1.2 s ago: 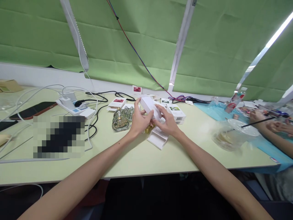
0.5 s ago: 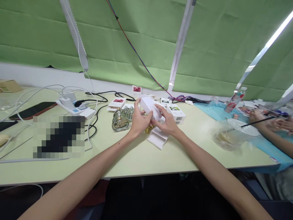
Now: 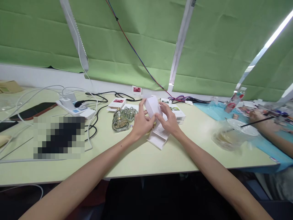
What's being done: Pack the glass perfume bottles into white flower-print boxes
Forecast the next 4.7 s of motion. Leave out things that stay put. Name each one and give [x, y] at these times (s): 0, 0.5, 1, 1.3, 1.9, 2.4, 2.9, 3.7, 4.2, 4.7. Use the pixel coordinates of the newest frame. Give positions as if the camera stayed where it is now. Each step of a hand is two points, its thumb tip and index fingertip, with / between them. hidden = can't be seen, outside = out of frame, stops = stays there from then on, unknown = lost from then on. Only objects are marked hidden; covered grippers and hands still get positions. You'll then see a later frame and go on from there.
small white cardboard box: [153, 108] [159, 109] [162, 111] stops
left hand: [157, 115]/[146, 99] [157, 123]/[155, 102] [159, 125]/[160, 105] [159, 125]/[160, 105] [159, 125]/[160, 104] [160, 126]/[156, 101] [160, 125]/[161, 105] [159, 125]/[161, 107] [159, 126]/[161, 107] [160, 126]/[160, 105]
right hand: [157, 114]/[158, 102] [154, 116]/[167, 96] [156, 115]/[168, 96] [156, 115]/[167, 97] [156, 115]/[167, 97] stops

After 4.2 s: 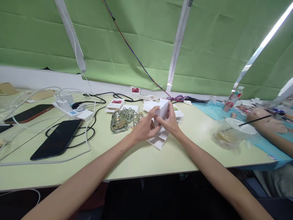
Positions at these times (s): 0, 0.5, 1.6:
left hand: [158, 126]/[159, 108] [158, 126]/[158, 106] [159, 119]/[153, 101]

